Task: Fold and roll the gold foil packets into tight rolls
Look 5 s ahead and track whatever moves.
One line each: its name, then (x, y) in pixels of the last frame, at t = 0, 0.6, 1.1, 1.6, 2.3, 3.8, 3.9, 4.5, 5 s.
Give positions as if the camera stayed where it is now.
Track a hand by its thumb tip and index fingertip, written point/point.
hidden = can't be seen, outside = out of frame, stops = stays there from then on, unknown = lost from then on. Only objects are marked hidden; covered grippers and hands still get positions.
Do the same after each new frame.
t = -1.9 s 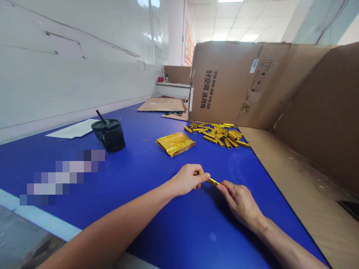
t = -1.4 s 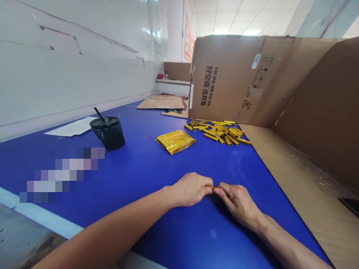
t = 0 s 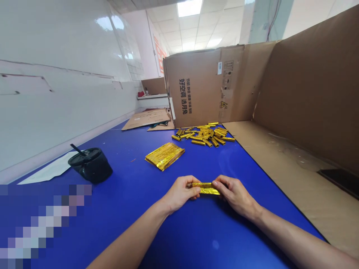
gold foil packet: (206, 188) (204, 181) (201, 185) (208, 193) (203, 184) (206, 193) (206, 192) (203, 191) (206, 189)
left hand: (203, 189)/(202, 187) (200, 177)/(199, 179) (198, 177)/(197, 187) (207, 195)/(207, 186) (201, 182)/(203, 179) (198, 191)/(200, 186) (196, 192)/(200, 185) (198, 189)/(198, 186) (201, 186)/(200, 184)
right hand: (214, 181)/(215, 192) (214, 180)/(217, 181) (213, 183)/(215, 185) (212, 183)/(215, 189) (212, 184)/(214, 188) (207, 196)/(203, 181) (208, 194)/(204, 179) (209, 195)/(200, 188) (210, 193)/(202, 186)

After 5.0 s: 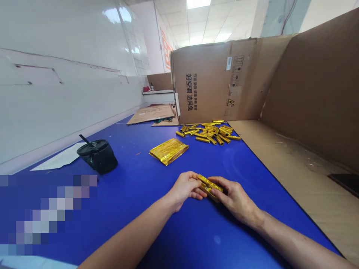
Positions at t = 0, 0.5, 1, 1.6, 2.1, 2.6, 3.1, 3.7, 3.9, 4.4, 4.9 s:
gold foil packet: (209, 186) (208, 187) (205, 186) (204, 186) (208, 191) (210, 191) (215, 204) (212, 207) (213, 209) (214, 209) (214, 194)
left hand: (204, 182)/(203, 180) (202, 188)/(204, 183) (202, 186)/(205, 185) (202, 182)/(206, 183) (202, 181)/(204, 183) (205, 181)/(204, 183) (214, 195)/(210, 191) (207, 199)/(211, 185) (208, 198)/(212, 188) (209, 194)/(216, 185) (215, 197)/(219, 184)
right hand: (213, 190)/(205, 182) (212, 191)/(203, 181) (212, 189)/(203, 182) (212, 189)/(203, 188) (211, 187)/(202, 187) (211, 189)/(206, 177) (210, 190)/(209, 188) (211, 192)/(214, 195) (210, 192)/(213, 197) (211, 188)/(216, 196) (216, 177)/(221, 185)

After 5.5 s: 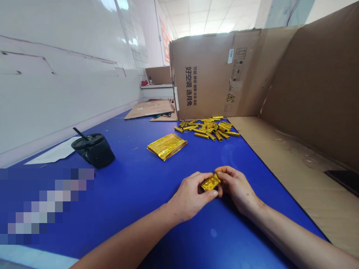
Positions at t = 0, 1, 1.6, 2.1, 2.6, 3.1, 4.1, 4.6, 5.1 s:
gold foil packet: (210, 183) (209, 178) (209, 179) (209, 180) (208, 181) (209, 181) (207, 178) stops
left hand: (216, 193)/(218, 177) (205, 171)/(206, 175) (206, 172)/(204, 176) (205, 177)/(205, 173) (207, 176)/(206, 175) (206, 176)/(205, 178) (203, 175)/(203, 173) (203, 174)/(204, 175) (200, 170)/(200, 172)
right hand: (216, 172)/(216, 173) (217, 170)/(216, 177) (213, 175)/(211, 178) (214, 175)/(212, 178) (211, 178)/(209, 178) (212, 178)/(208, 177) (213, 174)/(211, 174) (213, 176)/(209, 178) (214, 175)/(210, 174)

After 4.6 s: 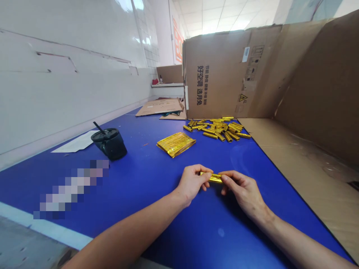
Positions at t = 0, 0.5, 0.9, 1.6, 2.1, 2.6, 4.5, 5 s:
gold foil packet: (214, 178) (214, 176) (214, 179) (216, 175) (217, 178) (214, 176) (220, 171) (219, 170)
pink smartphone: (74, 186) (74, 186) (74, 186) (74, 186) (74, 186) (74, 186) hidden (78, 178)
left hand: (212, 173)/(213, 174) (209, 169)/(209, 170) (211, 170)/(209, 173) (210, 168)/(208, 167) (218, 177)/(215, 174) (215, 175)/(213, 171) unknown

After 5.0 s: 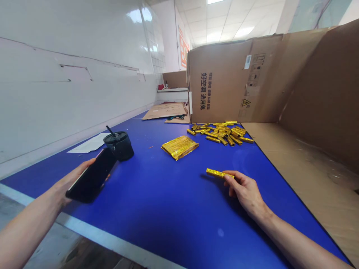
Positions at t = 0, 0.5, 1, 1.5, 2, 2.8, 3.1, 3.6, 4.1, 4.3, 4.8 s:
pink smartphone: (93, 176) (110, 180) (106, 189) (114, 184) (134, 166) (116, 185) (113, 189) (116, 190) (125, 181) (125, 181) (122, 180)
left hand: (100, 161)/(107, 169) (106, 165)/(124, 172) (107, 165)/(116, 175) (122, 171)/(124, 169) (133, 156)/(134, 151) (110, 180)/(121, 174) (80, 185)/(114, 171) (89, 178)/(124, 169) (105, 164)/(139, 165) (110, 163)/(139, 165) (105, 163)/(136, 163)

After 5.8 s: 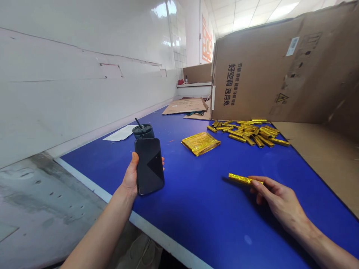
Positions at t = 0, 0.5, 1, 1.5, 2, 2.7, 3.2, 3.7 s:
pink smartphone: (150, 166) (148, 164) (145, 165) (147, 166) (145, 174) (145, 174) (154, 171) (156, 170)
left hand: (137, 152)/(159, 155) (134, 149)/(156, 150) (129, 150)/(153, 152) (133, 150)/(157, 154) (136, 151)/(154, 158) (138, 156)/(146, 155) (136, 146)/(152, 147) (138, 144)/(155, 145)

